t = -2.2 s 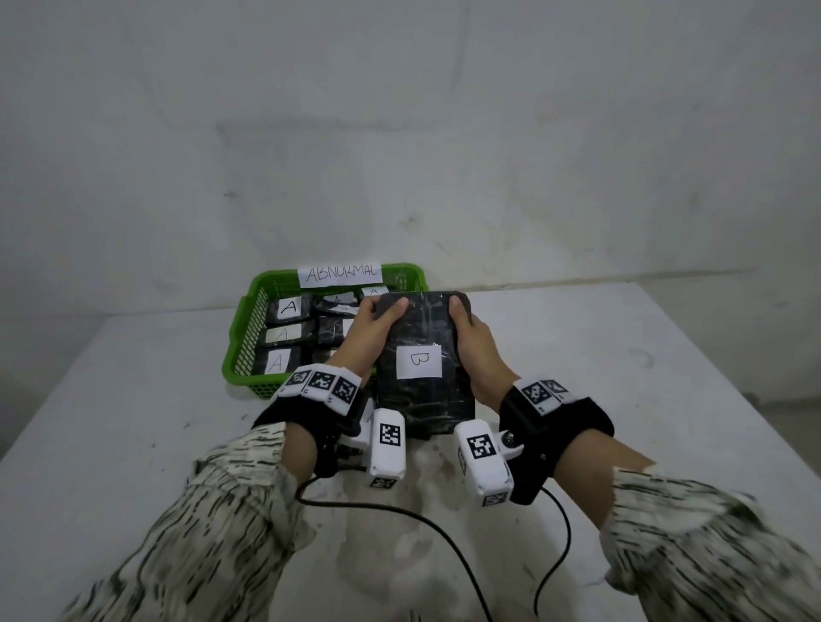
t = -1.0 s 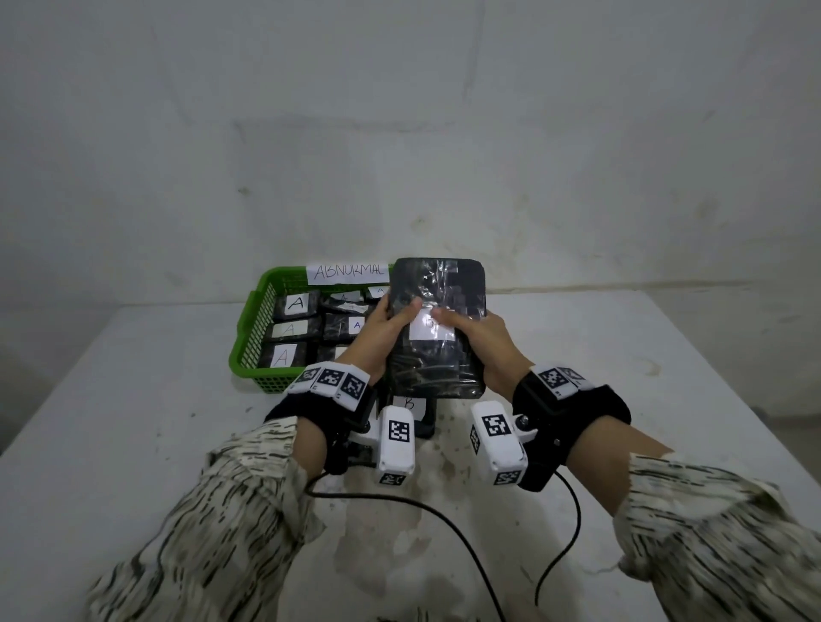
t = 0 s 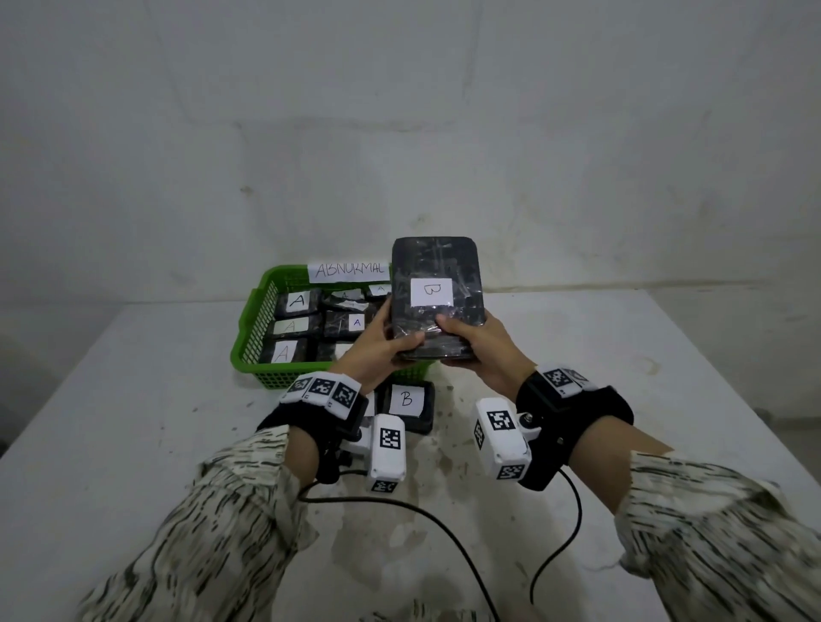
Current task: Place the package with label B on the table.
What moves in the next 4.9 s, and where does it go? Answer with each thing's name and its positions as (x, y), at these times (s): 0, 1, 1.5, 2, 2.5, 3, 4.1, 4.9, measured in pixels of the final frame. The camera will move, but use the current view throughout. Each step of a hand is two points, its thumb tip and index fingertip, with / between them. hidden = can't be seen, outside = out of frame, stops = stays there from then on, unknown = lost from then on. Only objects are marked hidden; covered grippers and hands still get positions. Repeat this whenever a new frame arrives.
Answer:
large black wrapped package labeled B: (436, 298) (436, 300) (438, 327) (444, 336) (447, 327) (440, 316) (442, 318) (441, 325)
left hand: (424, 340)/(412, 297) (433, 313)/(411, 277) (439, 309)/(429, 290) (430, 296)/(423, 290) (436, 314)/(417, 285) (426, 319)/(411, 288) (436, 281)/(435, 271) (442, 299)/(413, 274)
right hand: (436, 319)/(443, 306) (446, 303)/(461, 299) (462, 296)/(475, 293) (448, 296)/(467, 289) (448, 306)/(473, 279) (433, 328)/(455, 292) (461, 286)/(462, 297) (447, 300)/(437, 283)

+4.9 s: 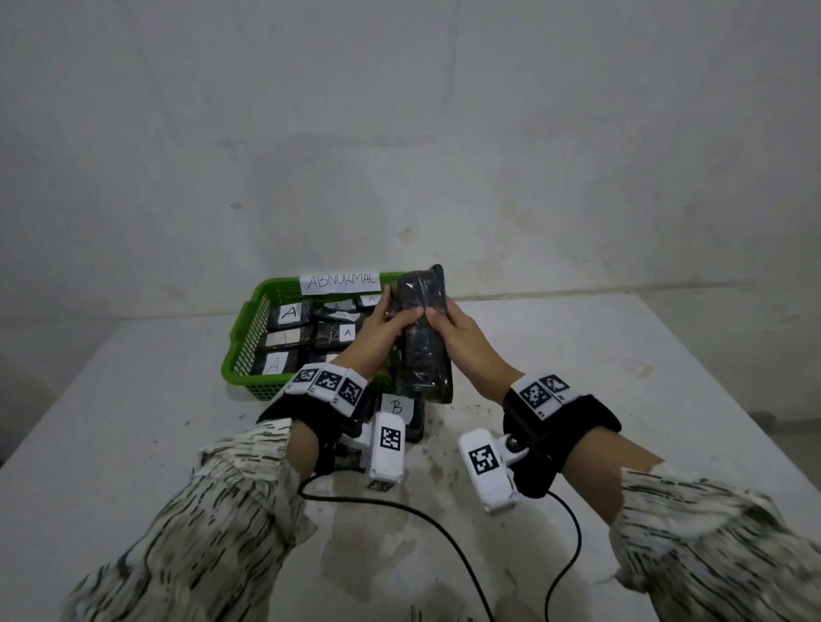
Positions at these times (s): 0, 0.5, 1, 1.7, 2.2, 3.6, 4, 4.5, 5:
large black wrapped package labeled B: (425, 333) (423, 324) (413, 326) (439, 324) (434, 338) (425, 322) (415, 326) (418, 335) (417, 326)
left hand: (424, 307)/(398, 283) (421, 320)/(411, 293) (408, 324)/(404, 301) (442, 333)/(436, 302) (434, 317)/(414, 282) (421, 323)/(405, 290) (410, 317)/(404, 294) (408, 289)/(417, 335) (401, 285)/(437, 328)
right hand: (429, 308)/(420, 292) (427, 325)/(420, 301) (415, 342)/(406, 306) (464, 273)/(461, 271) (440, 282)/(433, 284) (430, 314)/(417, 303) (409, 342)/(407, 305) (419, 315)/(415, 300) (423, 316)/(421, 291)

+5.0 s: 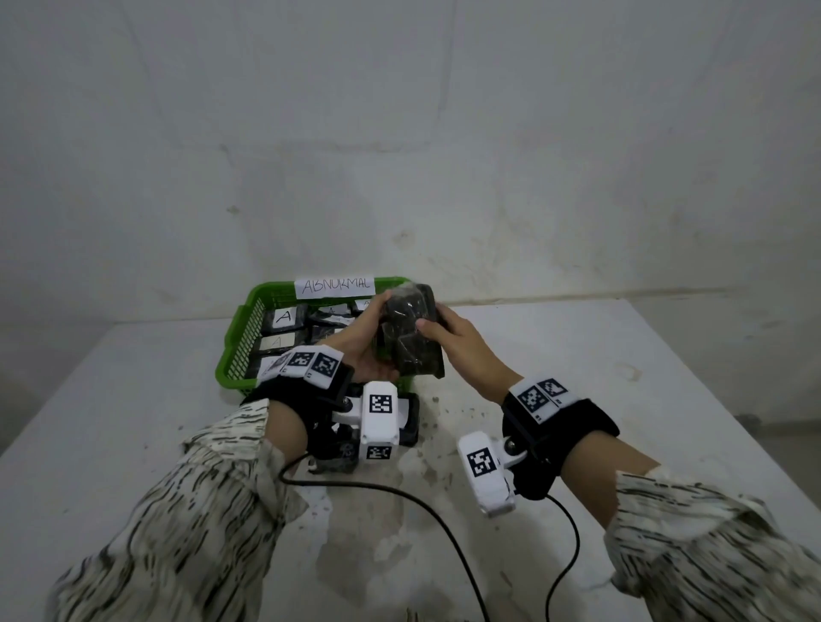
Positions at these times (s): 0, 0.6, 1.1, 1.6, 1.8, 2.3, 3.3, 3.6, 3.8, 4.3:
large black wrapped package labeled B: (412, 330) (405, 329) (447, 333) (423, 320) (423, 315) (420, 317) (418, 355) (437, 392) (471, 403) (438, 418)
left hand: (396, 290)/(431, 332) (382, 299)/(415, 340) (411, 318)/(417, 317) (420, 308)/(415, 292) (411, 304)/(415, 293) (401, 309)/(409, 289) (389, 363)/(381, 339) (397, 386)/(394, 363) (363, 388)/(355, 363) (341, 391)/(335, 366)
right hand: (418, 319)/(416, 295) (403, 363)/(412, 299) (496, 289)/(464, 304) (444, 301)/(430, 309) (444, 301)/(436, 302) (418, 310)/(426, 305) (437, 354)/(435, 366) (467, 371)/(467, 360) (506, 382)/(504, 382) (469, 403)/(468, 407)

